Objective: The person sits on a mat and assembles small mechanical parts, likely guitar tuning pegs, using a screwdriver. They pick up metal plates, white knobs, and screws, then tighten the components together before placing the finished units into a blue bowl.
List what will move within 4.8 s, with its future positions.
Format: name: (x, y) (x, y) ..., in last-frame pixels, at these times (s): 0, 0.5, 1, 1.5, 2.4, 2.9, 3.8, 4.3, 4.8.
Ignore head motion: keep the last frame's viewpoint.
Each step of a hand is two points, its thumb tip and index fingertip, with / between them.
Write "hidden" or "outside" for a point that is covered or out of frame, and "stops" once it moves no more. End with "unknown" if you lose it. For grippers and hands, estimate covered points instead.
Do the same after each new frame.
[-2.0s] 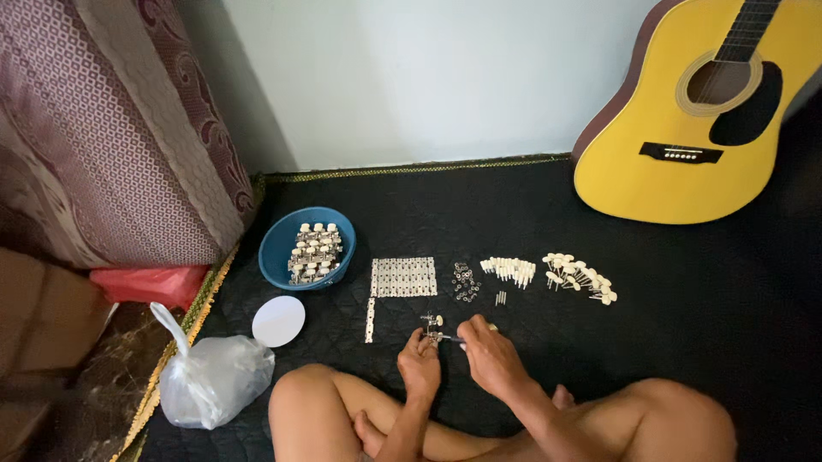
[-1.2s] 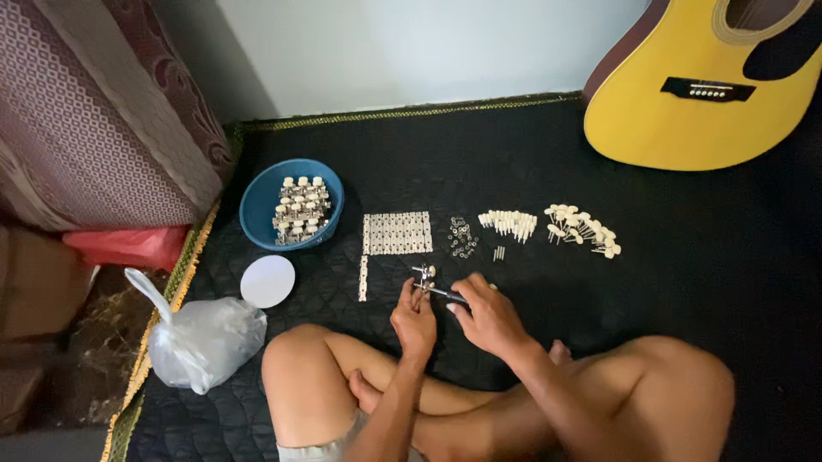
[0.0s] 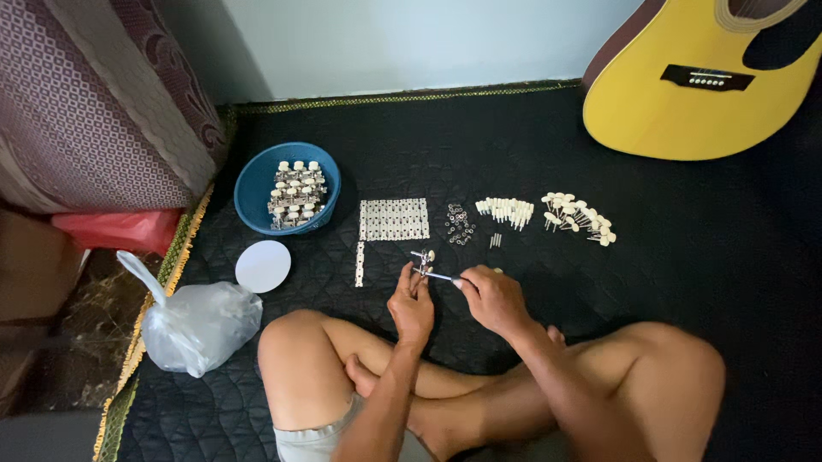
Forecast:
metal tuner plate assembly with white knobs: (423, 268) (425, 268) (418, 274) (425, 276) (425, 278) (430, 281) (438, 289) stops
dark-handled screwdriver: (453, 280) (456, 280) (446, 288) (450, 291) (492, 262) (473, 280) hidden hidden hidden
left hand: (422, 286)/(411, 263) (424, 286)/(413, 264) (422, 285)/(418, 269) (423, 286)/(433, 272) (433, 283)/(432, 269) (436, 276)/(442, 275) (435, 278)/(445, 275) (440, 279)/(448, 273) (433, 276)/(446, 273)
right hand: (461, 286)/(463, 281) (463, 289)/(458, 278) (448, 294)/(441, 286) (449, 299)/(448, 291) (495, 277)/(490, 267) (464, 285)/(468, 278) (449, 291)/(446, 284) (447, 278)/(455, 291) (449, 290)/(447, 281)

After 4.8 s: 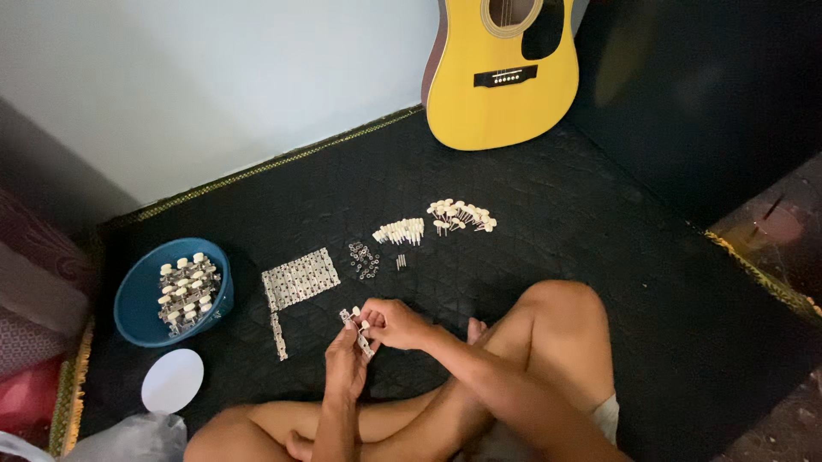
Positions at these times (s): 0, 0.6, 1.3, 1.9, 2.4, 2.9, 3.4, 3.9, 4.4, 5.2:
left hand: (349, 324)/(362, 316) (360, 326)/(365, 318) (360, 325)/(364, 318) (361, 325)/(369, 319) (366, 326)/(371, 323) (365, 328)/(370, 325) (364, 329)/(371, 327) (365, 329)/(369, 325) (365, 330)/(370, 324) (358, 327)/(364, 320)
right hand: (368, 331)/(363, 324) (370, 328)/(361, 320) (370, 328)/(361, 319) (374, 329)/(365, 321) (376, 334)/(367, 324) (375, 336)/(367, 326) (374, 337)/(367, 327) (374, 337)/(367, 327) (373, 335)/(366, 326) (386, 287)/(379, 279)

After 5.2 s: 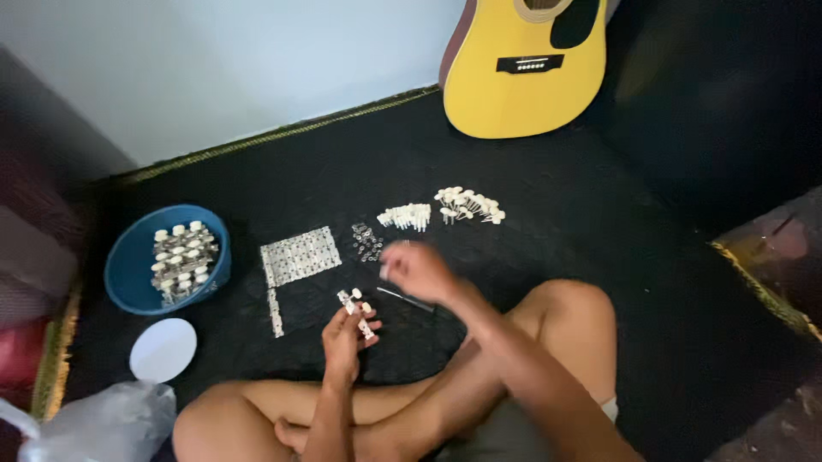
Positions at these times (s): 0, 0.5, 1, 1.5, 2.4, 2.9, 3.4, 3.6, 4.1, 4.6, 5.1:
white tuning knob with metal shaft: hidden hidden (472, 210) (467, 228) (381, 306) (380, 305) (377, 307) (381, 310) (390, 319) (379, 312) (388, 323)
left hand: (358, 308)/(364, 301) (374, 314)/(368, 296) (370, 308)/(364, 293) (367, 309)/(362, 292) (369, 310)/(369, 289) (367, 307)/(367, 288) (373, 312)/(366, 290) stops
right hand: (392, 271)/(386, 262) (477, 210)/(474, 205) (475, 213)/(468, 212) (469, 226)/(468, 224) (383, 306)/(375, 306) (383, 308)/(373, 306) (379, 306)/(371, 308) (379, 308)/(371, 311) (386, 314)/(382, 315) (379, 309)/(369, 309) (386, 317)/(380, 318)

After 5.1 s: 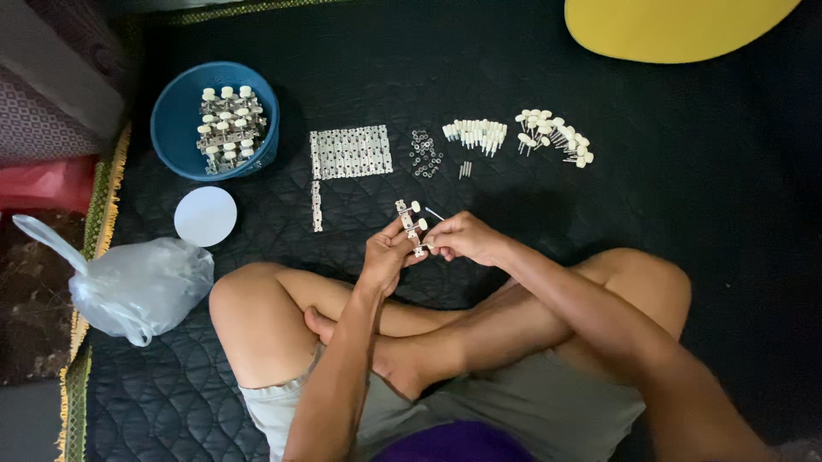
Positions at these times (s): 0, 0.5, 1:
white tuning knob with metal shaft: (432, 249) (428, 239) (531, 167)
right hand: (431, 242)/(424, 241) (428, 242)/(424, 233) (531, 165)/(536, 163)

